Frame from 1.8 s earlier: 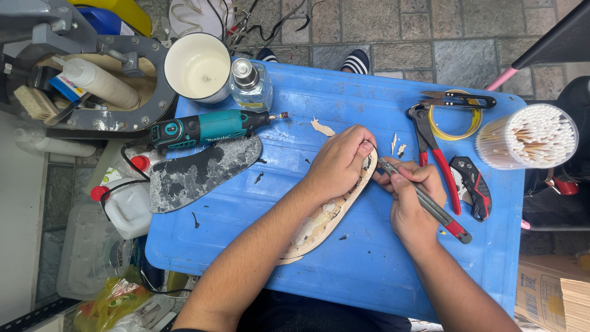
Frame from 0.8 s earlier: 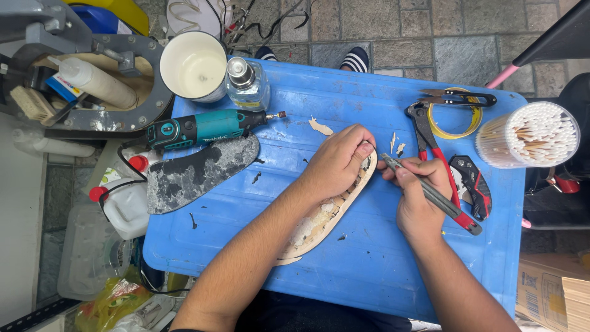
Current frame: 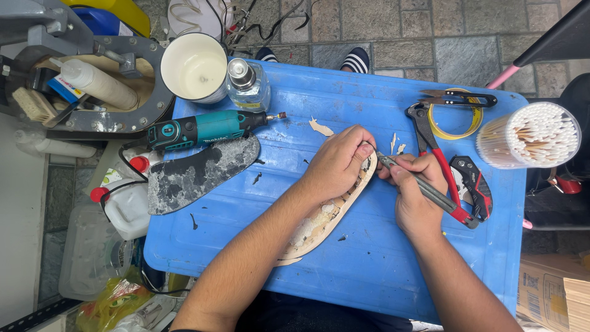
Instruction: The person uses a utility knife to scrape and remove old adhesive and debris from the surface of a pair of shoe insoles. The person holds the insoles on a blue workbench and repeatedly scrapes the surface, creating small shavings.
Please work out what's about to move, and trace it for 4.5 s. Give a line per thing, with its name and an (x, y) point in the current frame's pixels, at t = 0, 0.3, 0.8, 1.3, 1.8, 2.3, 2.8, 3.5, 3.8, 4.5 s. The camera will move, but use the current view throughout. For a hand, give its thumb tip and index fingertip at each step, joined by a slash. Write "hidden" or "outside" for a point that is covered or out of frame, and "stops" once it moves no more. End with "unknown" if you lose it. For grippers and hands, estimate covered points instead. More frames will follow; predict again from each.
gray and red utility knife: (428, 191) (427, 197) (425, 201) (423, 204) (423, 207) (398, 212) (393, 189) (399, 162) (395, 166) (390, 176)
left hand: (369, 145)/(369, 146) (369, 144)/(368, 146) (369, 144)/(368, 146) (368, 142)/(367, 144) (368, 140)/(368, 144) (380, 155)/(366, 146) (378, 157)/(370, 148) (368, 152)/(371, 141) (366, 148)/(370, 141) (366, 147)/(369, 141)
right hand: (397, 168)/(402, 167) (397, 173)/(403, 172) (396, 178)/(404, 175) (393, 182)/(403, 183) (393, 183)/(400, 180) (385, 204)/(374, 183) (395, 193)/(388, 177) (381, 162)/(383, 142) (376, 163)/(385, 152) (374, 169)/(382, 160)

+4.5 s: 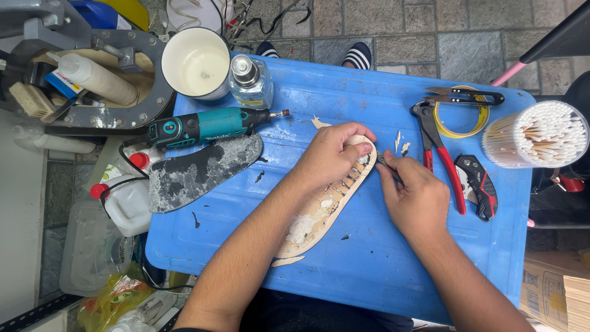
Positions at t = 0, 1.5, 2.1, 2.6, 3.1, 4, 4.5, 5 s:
beige shoe sole: (323, 201) (322, 200) (322, 201) (323, 201) (322, 202) (321, 199) (313, 193) (307, 186)
gray and red utility knife: (395, 175) (408, 169) (404, 161) (401, 162) (396, 166) (396, 180) (402, 181) (412, 190)
left hand: (371, 146)/(374, 139) (372, 148)/(374, 135) (372, 152)/(374, 126) (371, 152)/(368, 148) (371, 146)/(368, 142) (369, 145)/(372, 136) (380, 162)/(361, 131) (365, 189)/(364, 154)
right hand: (379, 168)/(387, 159) (391, 164)/(400, 151) (385, 156)/(390, 144) (382, 158)/(388, 148) (380, 164)/(386, 154) (377, 175)/(385, 164) (385, 183)/(392, 168) (394, 189)/(394, 173)

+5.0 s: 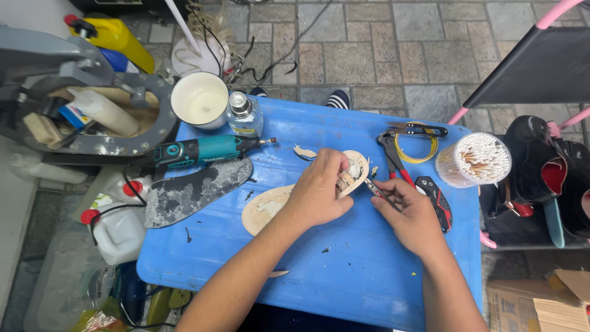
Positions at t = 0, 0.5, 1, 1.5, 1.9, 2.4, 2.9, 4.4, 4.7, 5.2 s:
gray and red utility knife: (389, 200) (384, 228) (384, 227) (395, 197) (370, 201) (414, 204) (405, 202) (405, 206) (406, 199) (403, 201)
left hand: (348, 199)/(346, 168) (370, 182)/(337, 185) (361, 175)/(340, 180) (351, 161)/(337, 169) (349, 160)/(335, 161) (356, 164)/(343, 158) (358, 166)/(343, 157) (355, 161)/(341, 152) stops
right hand: (373, 200)/(373, 186) (364, 212)/(364, 201) (369, 209)/(366, 193) (400, 189)/(406, 156) (376, 194)/(380, 168) (389, 180)/(383, 176) (379, 174)/(376, 174) (382, 182)/(377, 186) (382, 172)/(378, 171) (379, 176)/(374, 179)

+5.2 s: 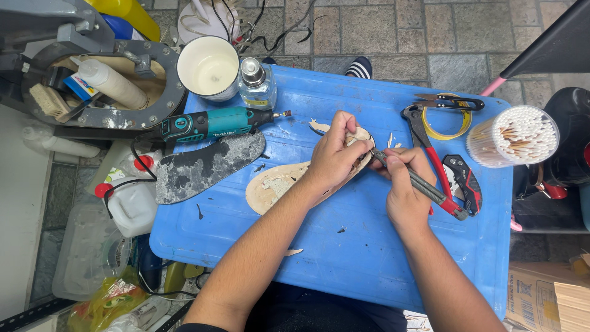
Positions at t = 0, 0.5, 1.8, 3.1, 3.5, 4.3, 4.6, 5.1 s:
gray and red utility knife: (420, 184) (430, 187) (425, 188) (430, 181) (433, 185) (433, 184) (437, 181) (430, 179)
left hand: (369, 143)/(355, 132) (367, 141)/(354, 126) (377, 151)/(358, 138) (374, 149)/(363, 137) (372, 150)/(359, 137) (375, 140)/(365, 134) (384, 155)/(359, 149) (380, 146)/(372, 148)
right hand: (394, 157)/(389, 160) (405, 158)/(400, 159) (395, 162)/(392, 162) (398, 158)/(396, 155) (400, 162)/(397, 163) (406, 160)/(403, 160) (409, 155)/(406, 157) (404, 153)/(402, 154)

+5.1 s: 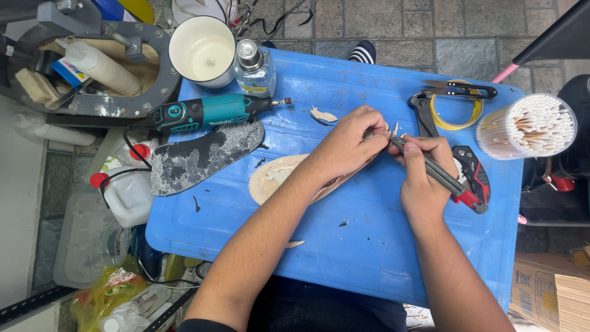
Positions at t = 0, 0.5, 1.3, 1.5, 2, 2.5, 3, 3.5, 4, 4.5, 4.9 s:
beige shoe sole: (312, 170) (318, 171) (339, 180) (338, 179) (342, 184) stops
gray and red utility knife: (437, 172) (432, 180) (432, 167) (428, 167) (426, 173) (424, 178) (426, 180) (421, 182) (433, 176) stops
left hand: (385, 137)/(376, 138) (386, 126)/(378, 129) (384, 118)/(372, 101) (381, 118)/(373, 105) (377, 117)/(371, 107) (377, 116)/(369, 106) (376, 116)/(368, 106) (371, 111)/(365, 103) (389, 125)/(376, 116) (382, 126)/(383, 113) (383, 125)/(383, 112)
right hand: (411, 144)/(408, 145) (406, 149)/(405, 151) (406, 140)/(408, 138) (401, 140)/(405, 140) (401, 143)/(407, 145) (399, 148)/(404, 150) (399, 150)/(405, 152) (393, 156)/(397, 158) (408, 147)/(413, 146) (401, 147)/(406, 145) (403, 146)/(405, 146)

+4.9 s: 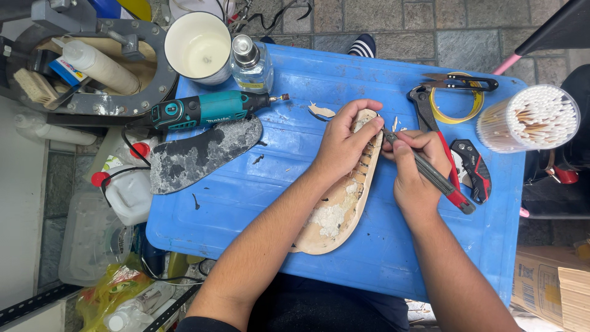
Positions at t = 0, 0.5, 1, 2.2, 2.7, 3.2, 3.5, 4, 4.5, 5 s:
gray and red utility knife: (429, 172) (428, 181) (425, 185) (435, 170) (430, 182) (426, 187) (423, 188) (439, 172) (436, 169) (441, 172)
right hand: (401, 142)/(403, 142) (400, 151)/(402, 150) (398, 155)/(402, 157) (404, 143)/(406, 141) (400, 151)/(405, 153) (398, 155)/(403, 157) (392, 159)/(399, 160) (412, 145)/(416, 140) (403, 142)/(405, 138) (407, 144)/(411, 147)

